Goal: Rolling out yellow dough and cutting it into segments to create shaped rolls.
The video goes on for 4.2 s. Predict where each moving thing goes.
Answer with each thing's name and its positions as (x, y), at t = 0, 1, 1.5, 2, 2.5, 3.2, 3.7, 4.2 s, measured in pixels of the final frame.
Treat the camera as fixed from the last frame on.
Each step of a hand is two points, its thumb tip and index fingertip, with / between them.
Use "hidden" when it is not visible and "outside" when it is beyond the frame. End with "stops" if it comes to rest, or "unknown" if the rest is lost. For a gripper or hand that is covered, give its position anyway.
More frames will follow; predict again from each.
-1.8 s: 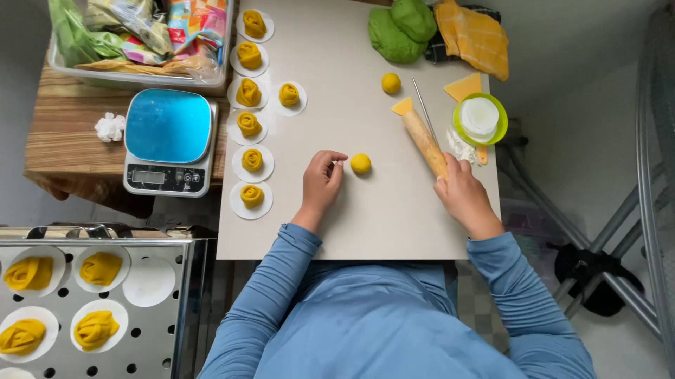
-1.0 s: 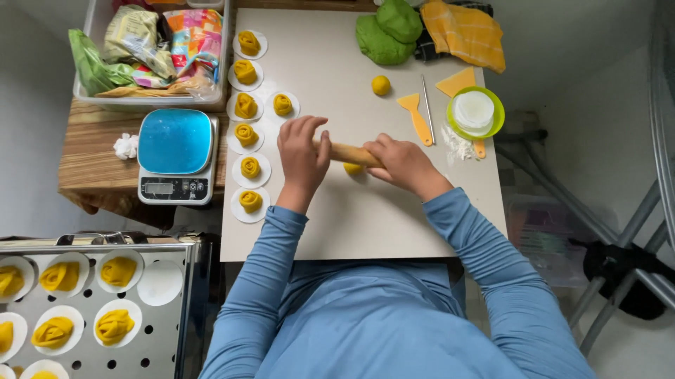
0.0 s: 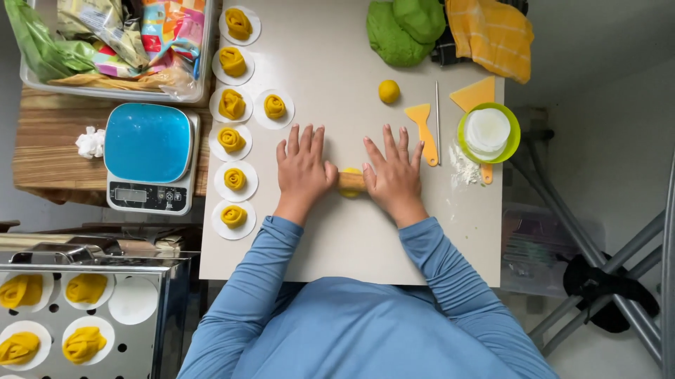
wooden rolling pin: (350, 181) (349, 192) (351, 166) (352, 182) (348, 199) (351, 171) (349, 191) (348, 196)
left hand: (328, 167)/(321, 129) (327, 187)/(321, 151) (334, 138)/(314, 99) (333, 170)/(315, 134) (335, 200)/(318, 168) (337, 152)/(313, 114) (336, 192)/(326, 170) (325, 187)/(332, 170)
right hand: (364, 166)/(366, 141) (362, 188)/(370, 158) (374, 140)/(379, 97) (375, 170)/(373, 138) (375, 200)/(377, 169) (370, 151)/(377, 118) (357, 205)/(368, 180) (354, 214)/(367, 190)

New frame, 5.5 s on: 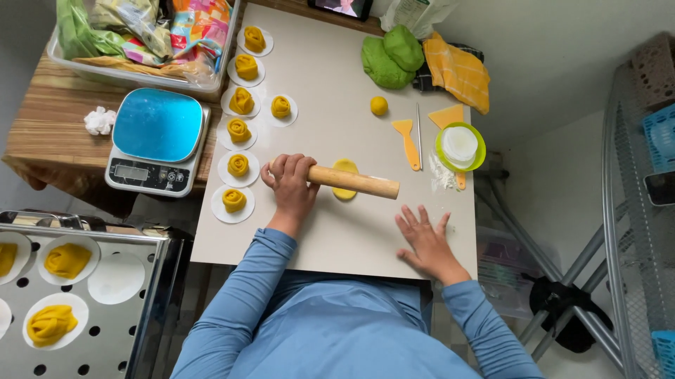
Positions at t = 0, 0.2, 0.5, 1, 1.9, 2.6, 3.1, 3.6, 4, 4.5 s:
wooden rolling pin: (335, 178) (334, 177) (334, 177) (342, 185) (585, 128) (471, 161) (441, 155) (435, 151) (429, 149) (413, 145)
yellow dough piece: (345, 180) (345, 180) (345, 180) (345, 180) (345, 180) (347, 182) (361, 178) (346, 185) (350, 179) (343, 177)
left hand: (315, 176)/(313, 164) (315, 176)/(312, 164) (317, 174)/(313, 163) (320, 176)/(321, 168) (433, 285)/(437, 273) (347, 176)/(346, 155) (355, 171)/(348, 153) (338, 183)/(330, 176) (345, 177)/(340, 172) (326, 177)/(324, 165)
right hand: (394, 255)/(395, 218) (420, 229)/(427, 199) (456, 195)/(457, 189) (375, 224)/(387, 193) (551, 126)/(539, 113) (431, 171)/(431, 171) (405, 177)/(410, 173) (402, 176)/(407, 173) (398, 175)/(404, 171) (389, 176)/(396, 172)

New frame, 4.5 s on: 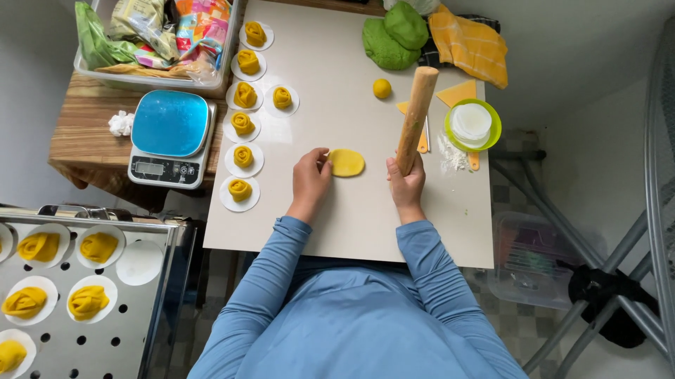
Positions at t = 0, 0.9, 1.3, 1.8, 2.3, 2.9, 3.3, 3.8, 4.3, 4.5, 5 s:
wooden rolling pin: (413, 124) (344, 165) (346, 165) (345, 150) (345, 141) (348, 162) (349, 160) (348, 142) (349, 148) (349, 153) (350, 165)
yellow dough piece: (345, 162) (344, 160) (345, 158) (343, 148) (345, 150) stops
left hand: (328, 163)/(326, 150) (318, 137)/(312, 118) (324, 143)/(313, 126) (330, 117)/(310, 100) (327, 106)/(303, 89) (334, 154)/(313, 130) (343, 153)/(317, 120) (342, 116)/(312, 82) (338, 127)/(309, 97) (338, 139)/(312, 109) (339, 161)/(311, 131)
right hand: (390, 158)/(398, 153) (353, 178)/(363, 158) (359, 156)/(367, 138) (365, 131)/(367, 107) (364, 117)/(370, 90) (366, 160)/(374, 132) (367, 154)/(375, 127) (364, 122)/(377, 86) (366, 134)/(375, 107) (366, 144)/(375, 119) (367, 162)/(379, 134)

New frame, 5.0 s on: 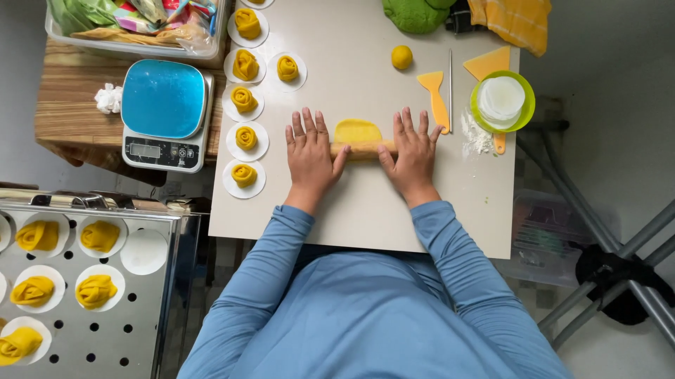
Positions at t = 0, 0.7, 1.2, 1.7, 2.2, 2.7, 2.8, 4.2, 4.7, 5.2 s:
wooden rolling pin: (362, 151) (362, 123) (362, 126) (362, 144) (363, 145) (363, 125) (362, 127) (361, 127) (362, 147) (376, 137)
left hand: (350, 147)/(320, 113) (349, 94)/(314, 55) (345, 101)/(310, 64) (349, 137)/(321, 104) (352, 140)/(325, 106) (352, 106)/(319, 65) (352, 110)/(319, 69) (354, 116)/(315, 75) (355, 156)/(323, 121) (329, 152)/(289, 122)
right hand: (381, 148)/(396, 115) (380, 96)/(400, 61) (381, 103)/(394, 70) (383, 137)/(394, 110) (384, 138)/(398, 109) (377, 102)/(402, 61) (377, 105)/(400, 66) (377, 107)/(394, 75) (377, 149)/(396, 120) (385, 161)/(410, 146)

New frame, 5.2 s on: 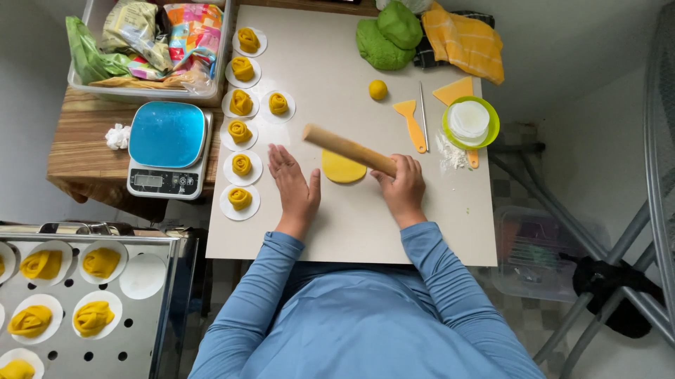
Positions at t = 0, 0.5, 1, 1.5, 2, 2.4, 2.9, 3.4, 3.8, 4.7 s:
wooden rolling pin: (360, 155) (388, 135) (391, 130) (383, 134) (377, 136) (364, 147) (342, 177) (341, 162) (342, 153) (344, 161)
yellow dough piece: (344, 162) (348, 162) (358, 169) (341, 176) stops
left hand: (317, 170)/(280, 145) (344, 153)/(338, 141) (351, 163)/(353, 158) (332, 204)/(318, 154) (338, 202)/(329, 146) (331, 185)/(313, 140) (319, 151)/(307, 130) (325, 127)/(310, 103) (323, 114)/(304, 91) (327, 133)/(303, 104)
right hand: (369, 174)/(391, 161) (396, 164)/(401, 160) (400, 161)/(402, 161) (394, 164)/(399, 163) (389, 165)/(396, 162) (378, 170)/(392, 164) (351, 190)/(370, 174) (367, 145)/(370, 124) (366, 131)/(374, 103) (366, 143)/(374, 121)

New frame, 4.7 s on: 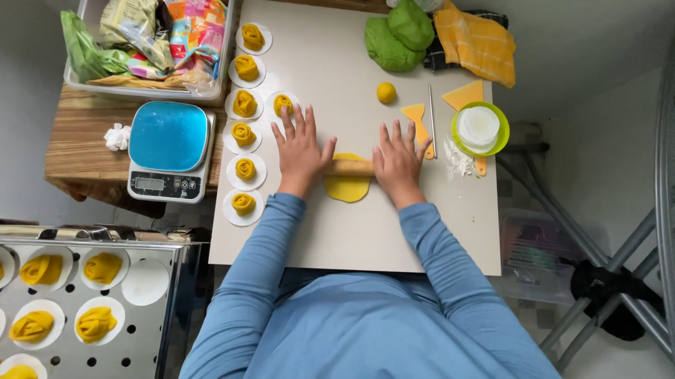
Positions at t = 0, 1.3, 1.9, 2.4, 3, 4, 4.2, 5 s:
wooden rolling pin: (350, 167) (386, 148) (408, 136) (403, 136) (402, 135) (399, 134) (399, 134) (382, 147)
left hand: (335, 139)/(310, 108) (331, 163)/(329, 142) (343, 166)/(344, 166) (339, 187)/(319, 155) (357, 201)/(333, 158) (369, 190)/(373, 170) (369, 191)/(376, 177) (367, 197)/(373, 192)
right hand: (374, 150)/(382, 126) (394, 177)/(412, 165) (412, 172)/(421, 163) (409, 171)/(419, 162) (407, 171)/(417, 162) (405, 169)/(414, 160) (405, 169)/(414, 160) (390, 177)/(405, 164)

